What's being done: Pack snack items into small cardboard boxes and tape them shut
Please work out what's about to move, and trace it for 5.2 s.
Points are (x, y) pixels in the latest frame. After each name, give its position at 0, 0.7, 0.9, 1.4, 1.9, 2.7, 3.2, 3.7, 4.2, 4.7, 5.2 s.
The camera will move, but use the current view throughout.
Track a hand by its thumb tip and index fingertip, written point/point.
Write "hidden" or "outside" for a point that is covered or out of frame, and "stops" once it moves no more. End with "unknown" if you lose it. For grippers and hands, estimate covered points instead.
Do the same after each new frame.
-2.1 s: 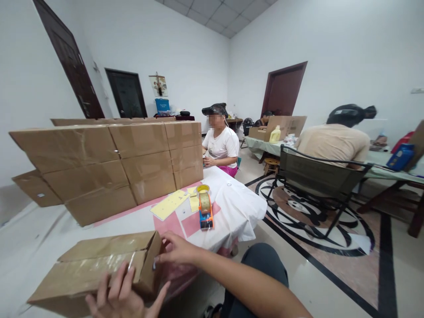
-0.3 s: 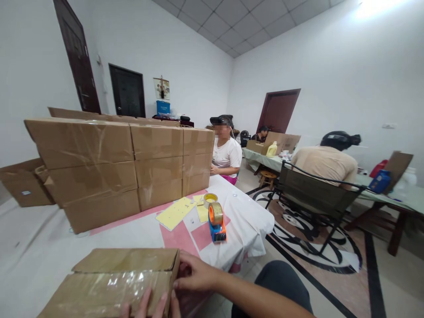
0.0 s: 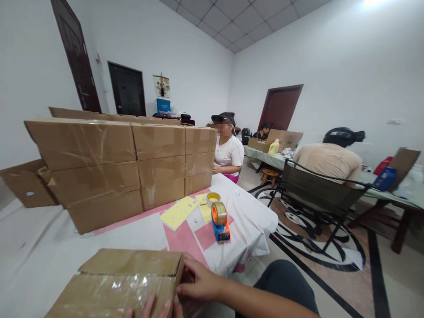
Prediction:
small taped cardboard box: (123, 286) (164, 249) (234, 181) (245, 183) (241, 180) (231, 173) (236, 172) hidden hidden hidden hidden
small cardboard box with flaps: hidden hidden hidden hidden hidden hidden hidden (51, 185) (51, 185) (52, 182) outside
right hand: (174, 303)/(168, 269) (193, 272)/(191, 244) (239, 206)/(239, 196) (248, 198)/(249, 195) (249, 205)/(246, 204) (247, 205)/(247, 204) (245, 201)/(249, 209) (79, 248)/(85, 254) outside (33, 192)/(44, 180) (5, 239)/outside

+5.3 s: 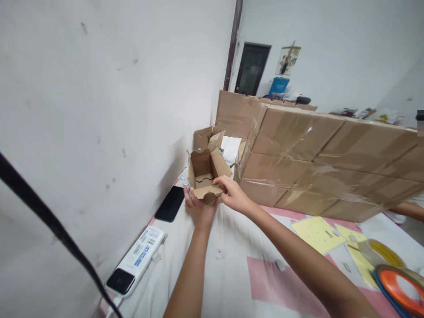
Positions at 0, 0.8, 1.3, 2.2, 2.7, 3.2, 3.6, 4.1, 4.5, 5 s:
small cardboard box with flaps: (207, 174) (198, 173) (203, 178) outside outside outside outside outside outside outside
blue snack bag: (229, 150) (229, 154) (305, 228) outside outside outside outside hidden hidden hidden
left hand: (219, 196)/(193, 188) (208, 193)/(180, 190) (211, 201)/(182, 191) outside/(299, 262) outside/(307, 317) outside/(309, 310) outside outside/(317, 310) outside outside
right hand: (225, 195)/(214, 188) (217, 168)/(217, 162) (321, 237)/(315, 226) outside outside outside outside outside outside outside

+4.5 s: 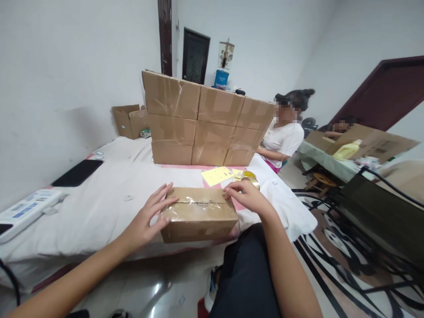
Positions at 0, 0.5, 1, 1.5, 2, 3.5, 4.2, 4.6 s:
small cardboard box with flaps: (199, 213) (200, 213) (200, 208) (194, 186) (198, 182) stops
orange and blue tape dispenser: (249, 181) (249, 181) (249, 191) (249, 192) (244, 199) (239, 220) (239, 216) (240, 216)
left hand: (171, 216)/(180, 199) (180, 229)/(188, 202) (184, 221)/(193, 198) (185, 193)/(187, 173) (191, 190)/(190, 178) (229, 230)/(226, 228) (238, 224)/(237, 226) (242, 221)/(239, 226)
right hand: (227, 190)/(225, 200) (226, 195)/(219, 196) (252, 180)/(251, 176) (246, 187)/(251, 185) (244, 193)/(248, 192) (243, 207)/(235, 211) (250, 203)/(238, 206) (252, 203)/(240, 206)

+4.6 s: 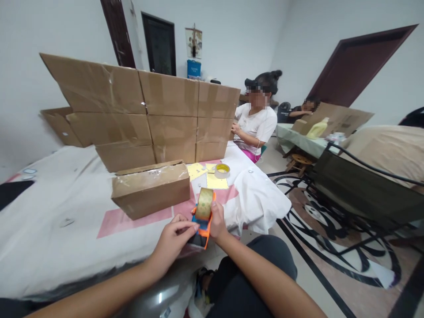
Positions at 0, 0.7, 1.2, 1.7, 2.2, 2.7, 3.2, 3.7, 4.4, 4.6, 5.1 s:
orange and blue tape dispenser: (203, 217) (204, 213) (194, 215) (182, 206) (193, 202) (198, 199) (203, 194) (204, 195) (205, 194) stops
left hand: (200, 225)/(200, 230) (204, 222)/(202, 229) (191, 229)/(189, 237) (176, 225)/(180, 228) (186, 228)/(184, 219) (190, 228)/(184, 229) (189, 230)/(185, 226) (187, 228)/(190, 212) (187, 227)/(189, 213) (187, 228)/(186, 213) (189, 225)/(179, 218)
right hand: (213, 200)/(203, 206) (212, 196)/(204, 199) (191, 200)/(187, 201) (180, 193)/(183, 201) (201, 185)/(202, 198) (210, 178)/(207, 190) (217, 175)/(211, 186) (219, 174)/(213, 185) (220, 173)/(214, 183) stops

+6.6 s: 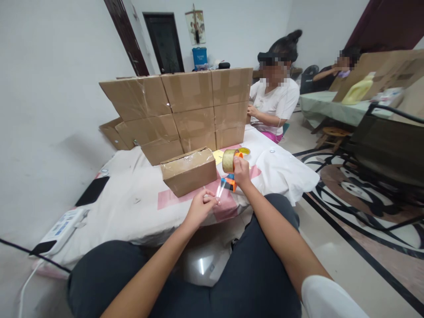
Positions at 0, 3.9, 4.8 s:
orange and blue tape dispenser: (231, 170) hidden (243, 167)
strip of clear tape: (220, 189) (220, 192) (196, 184)
left hand: (221, 199)/(214, 197) (216, 193)/(216, 200) (197, 185)/(194, 178)

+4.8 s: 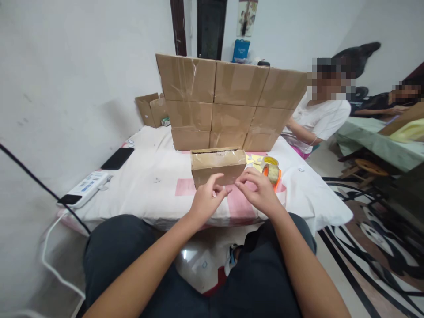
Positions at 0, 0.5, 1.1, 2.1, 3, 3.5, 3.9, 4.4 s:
small cardboard box with flaps: (218, 166) (216, 168) (214, 169) (214, 178) stops
strip of clear tape: (230, 186) (210, 156) (210, 158) (210, 163) stops
left hand: (228, 187)/(225, 178) (209, 173)/(207, 149) (204, 174)/(212, 164) (206, 180)/(213, 170) stops
right hand: (236, 182)/(237, 187) (214, 152)/(218, 158) (214, 157)/(218, 160) (212, 163)/(225, 158) stops

